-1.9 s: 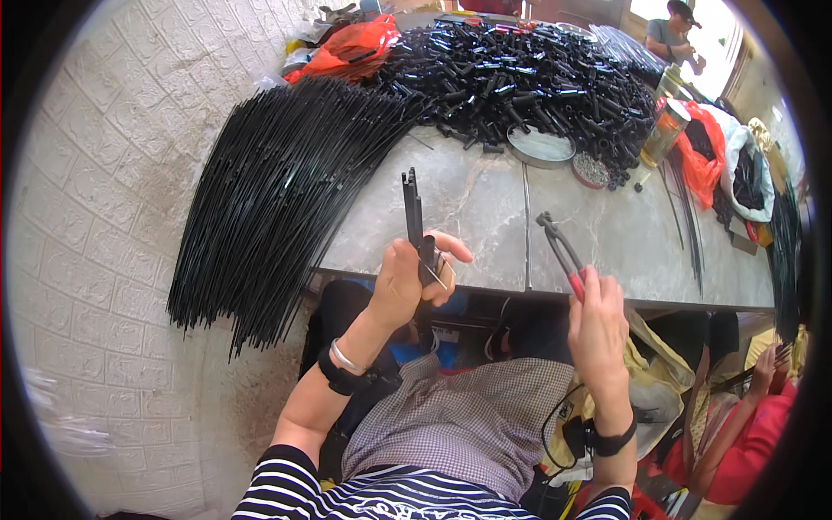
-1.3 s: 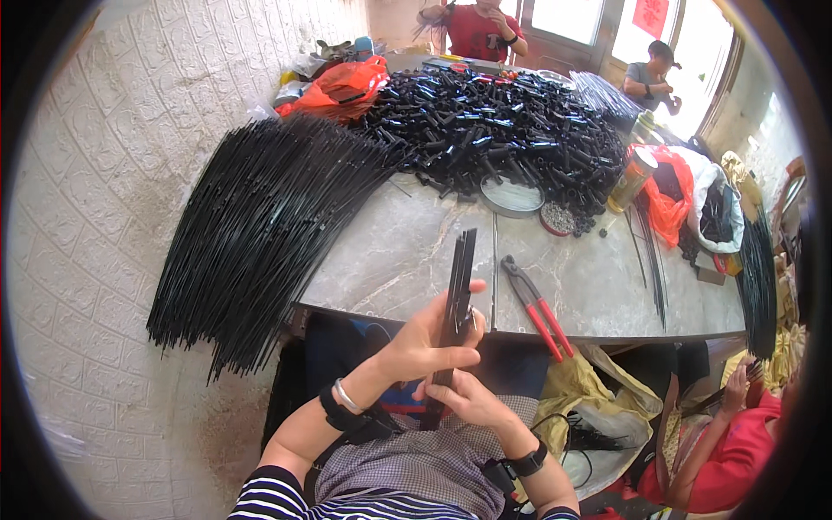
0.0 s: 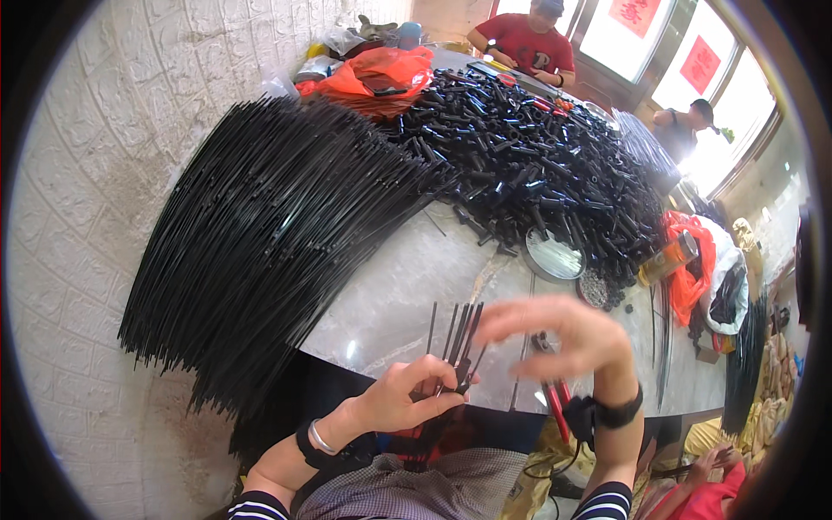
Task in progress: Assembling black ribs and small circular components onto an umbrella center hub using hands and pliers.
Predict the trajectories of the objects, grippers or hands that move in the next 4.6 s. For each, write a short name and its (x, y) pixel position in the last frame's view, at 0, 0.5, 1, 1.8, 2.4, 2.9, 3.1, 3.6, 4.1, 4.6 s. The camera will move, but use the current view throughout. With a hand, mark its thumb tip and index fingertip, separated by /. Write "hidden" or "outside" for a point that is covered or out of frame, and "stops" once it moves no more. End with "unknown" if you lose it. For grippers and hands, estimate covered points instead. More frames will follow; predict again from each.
black umbrella rib bundle: (442, 387) (420, 379) (419, 387) (432, 387) (462, 406) (462, 408) (465, 407) (477, 422) (466, 409) (471, 413)
black plastic umbrella hub: hidden (458, 191) (476, 270) (523, 366) (512, 425) (512, 402) (519, 403) (522, 430) (514, 412) (522, 426)
left hand: (451, 402)/(446, 384) (428, 391)/(422, 375) (423, 397)/(417, 383) (441, 403)/(438, 386) (474, 418)/(478, 365) (479, 421)/(475, 352) (478, 419)/(479, 356) (486, 435)/(499, 377) (478, 420)/(483, 392) (481, 425)/(488, 398)
right hand: (511, 354)/(488, 336) (456, 201)/(468, 186) (502, 278)/(494, 259) (537, 370)/(540, 336) (548, 427)/(550, 417) (545, 395)/(534, 381) (545, 396)/(533, 383) (551, 415)/(536, 407) (538, 406)/(529, 391) (542, 419)/(535, 406)

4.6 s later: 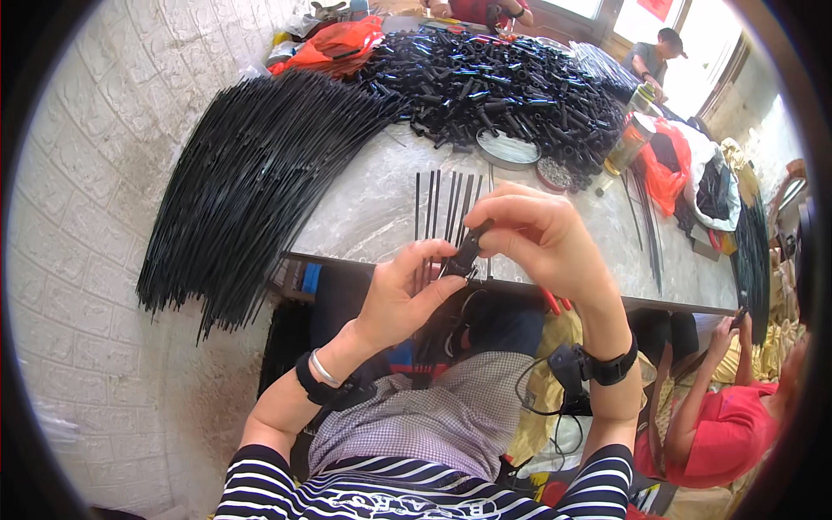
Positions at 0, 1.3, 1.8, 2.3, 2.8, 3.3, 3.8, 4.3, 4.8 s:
black umbrella rib bundle: (437, 270) (438, 281) (433, 281) (434, 284) (434, 283) (432, 282) (434, 280) (430, 279) (426, 284)
black plastic umbrella hub: (469, 247) (462, 234) (448, 232) (440, 235) (440, 233) (435, 233) (440, 226) (429, 225) (417, 237)
left hand: (450, 283)/(448, 252) (441, 270)/(446, 234) (438, 271)/(445, 232) (430, 270)/(440, 242) (432, 270)/(440, 242) (426, 268)/(435, 240) (422, 257)/(436, 228) (423, 263)/(432, 231) (412, 268)/(428, 246)
right hand: (488, 238)/(474, 222) (455, 276)/(463, 254) (445, 282)/(458, 270) (445, 283)/(455, 274) (449, 278)/(453, 268) (441, 271)/(458, 266) (444, 263)/(460, 253) (428, 269)/(468, 234) (428, 281)/(442, 266)

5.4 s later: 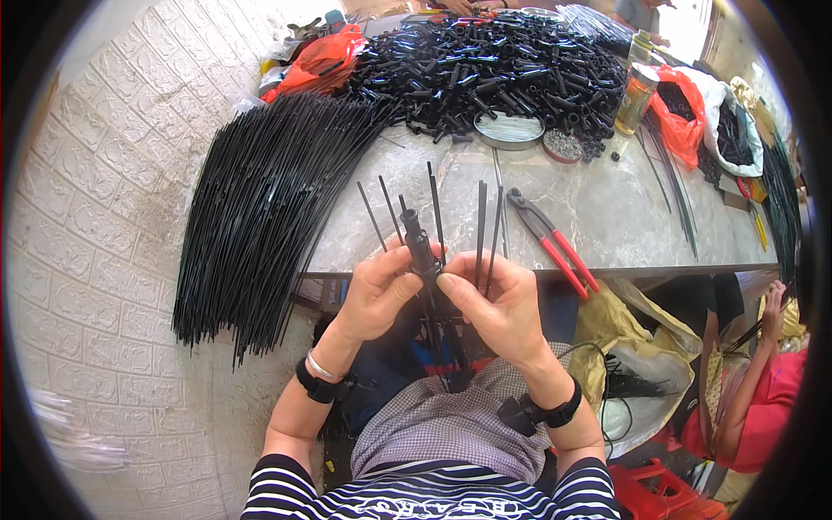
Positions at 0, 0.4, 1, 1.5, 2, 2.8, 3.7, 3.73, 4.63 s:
black umbrella rib bundle: (437, 289) (436, 289) (441, 297) (462, 307) (474, 290) (446, 289) (430, 303) (431, 302) (416, 302)
black plastic umbrella hub: (420, 246) (418, 246) (432, 260) (460, 276) (468, 236) (440, 228) (439, 240) (441, 240) (423, 241)
left hand: (420, 280)/(430, 247) (420, 284)/(431, 248) (438, 309)/(443, 266) (464, 325)/(469, 281) (453, 275)/(449, 235) (438, 262)/(447, 235) (425, 279)/(448, 249) (424, 277)/(448, 246) (405, 263)/(451, 247)
right hand: (448, 281)/(448, 275) (443, 285)/(447, 277) (449, 294)/(428, 259) (474, 321)/(437, 305) (468, 285)/(468, 279) (490, 317)/(496, 289) (443, 286)/(459, 272) (444, 284)/(460, 270) (442, 286)/(438, 280)

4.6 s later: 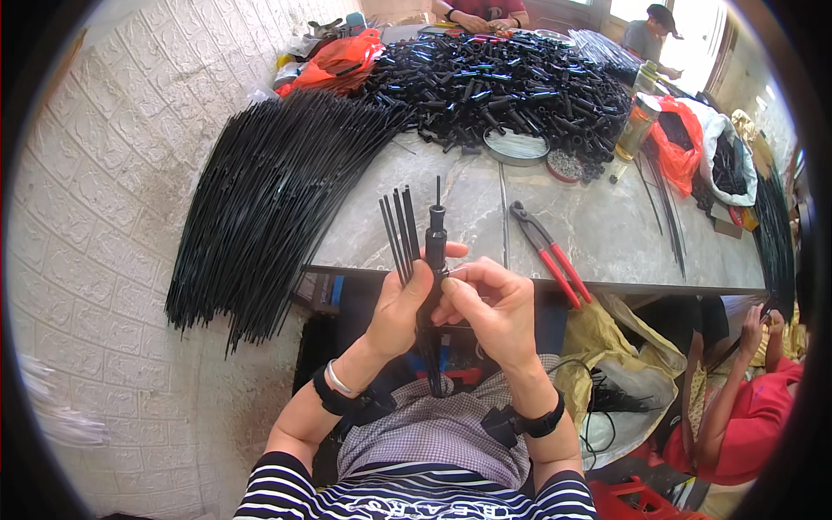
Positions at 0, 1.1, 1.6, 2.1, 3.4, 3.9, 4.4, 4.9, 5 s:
black umbrella rib bundle: (424, 299) (313, 280) (388, 268) (413, 271) (423, 253) (415, 263) (411, 250) (403, 250) (407, 256)
red-handled pliers: (549, 251) (549, 251) (549, 251) (549, 251) (549, 251) (549, 251) (547, 244) (521, 313) (495, 337)
black plastic umbrella hub: (435, 242) (223, 221) (378, 205) (439, 249) (434, 236) (424, 244) (423, 240) (415, 238) (421, 242)
left hand: (419, 260)/(460, 250) (250, 213)/(266, 209) (325, 206)/(428, 191) (394, 281)/(471, 225) (407, 243)/(476, 237) (381, 233)/(470, 236) (402, 246)/(444, 262) (391, 231)/(434, 261) (389, 237)/(443, 261)
right hand: (449, 285)/(446, 280) (522, 283)/(520, 280) (485, 293)/(487, 269) (459, 311)/(461, 262) (460, 286)/(459, 254) (445, 278)/(447, 264) (545, 266)/(564, 241) (539, 340)/(520, 328) (524, 357)/(500, 344)

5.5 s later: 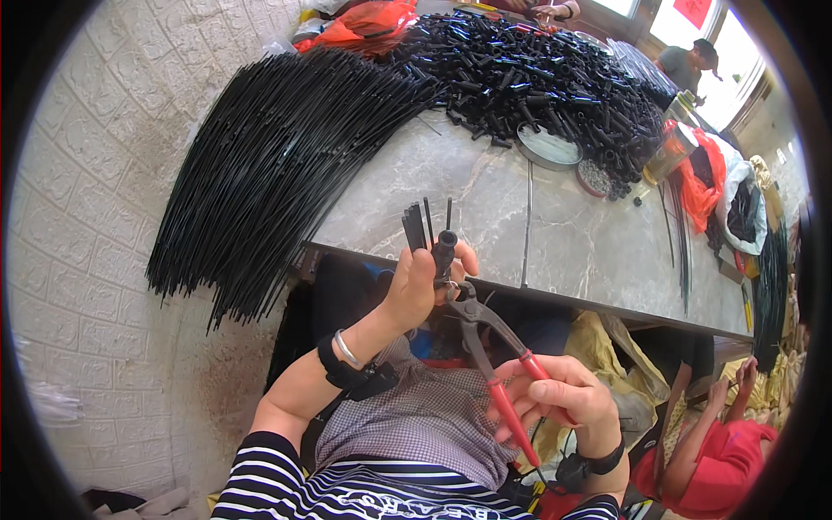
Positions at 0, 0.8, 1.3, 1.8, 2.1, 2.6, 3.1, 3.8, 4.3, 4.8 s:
black umbrella rib bundle: (426, 264) (448, 279) (444, 267) stops
red-handled pliers: (501, 364) (510, 360) (506, 352) (509, 349) (508, 351) (505, 366) (501, 353) (502, 349) (497, 348) (496, 345)
black plastic umbrella hub: (445, 256) (463, 283) (458, 267) (460, 263) (467, 269) (462, 270) (464, 266) stops
left hand: (409, 255)/(470, 269) (438, 281)/(483, 292) (432, 268)/(482, 279) (437, 268)/(486, 276) (443, 270)/(491, 276) (437, 267)/(486, 282) (435, 269)/(486, 286) (440, 266)/(485, 298) (443, 274)/(479, 297) (440, 273)/(478, 297)
right hand: (538, 385)/(495, 376) (524, 398)/(532, 386) (519, 407)/(521, 387) (515, 392)/(518, 364) (520, 382)/(525, 367) (515, 402)/(506, 402) (506, 396)/(508, 363) (509, 385)/(513, 346) (499, 387)/(506, 343) (499, 381)/(505, 340)

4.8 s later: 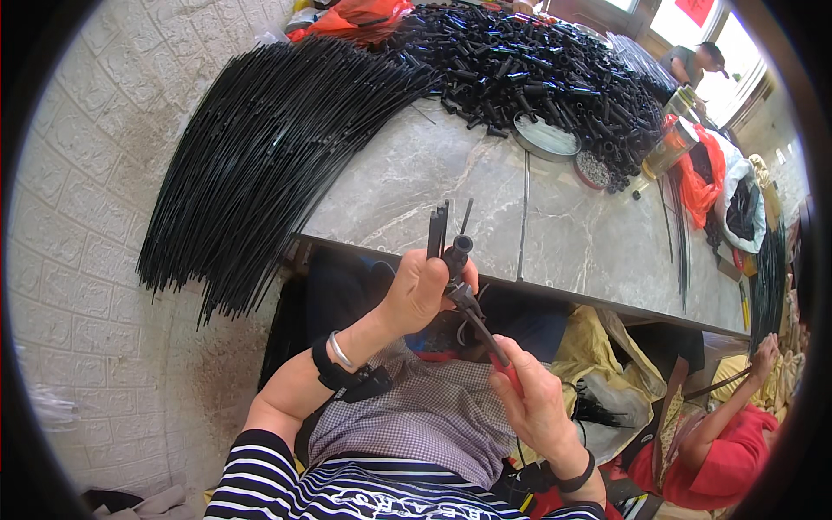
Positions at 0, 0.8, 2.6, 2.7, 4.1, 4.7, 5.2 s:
black umbrella rib bundle: (439, 260) (440, 260) (413, 255) (415, 256) (413, 267) (423, 273) (422, 271)
red-handled pliers: (490, 342) (493, 338) (565, 243) stops
black plastic umbrella hub: (456, 256) (455, 255) (425, 250) (427, 251) (428, 263) (434, 260) (435, 260)
small circular metal component: hidden hidden hidden hidden (512, 268) (448, 282) (449, 282)
left hand: (432, 268)/(472, 291) (429, 263)/(472, 290) (400, 242)/(438, 280) (401, 242)/(437, 280) (405, 260)/(438, 290) (414, 269)/(465, 253) (415, 267)/(465, 252)
right hand: (494, 378)/(500, 336) (495, 373)/(503, 336) (596, 175)/(598, 172) (598, 172)/(599, 170) (523, 275)/(513, 266) (455, 284)/(447, 274) (456, 284)/(447, 273)

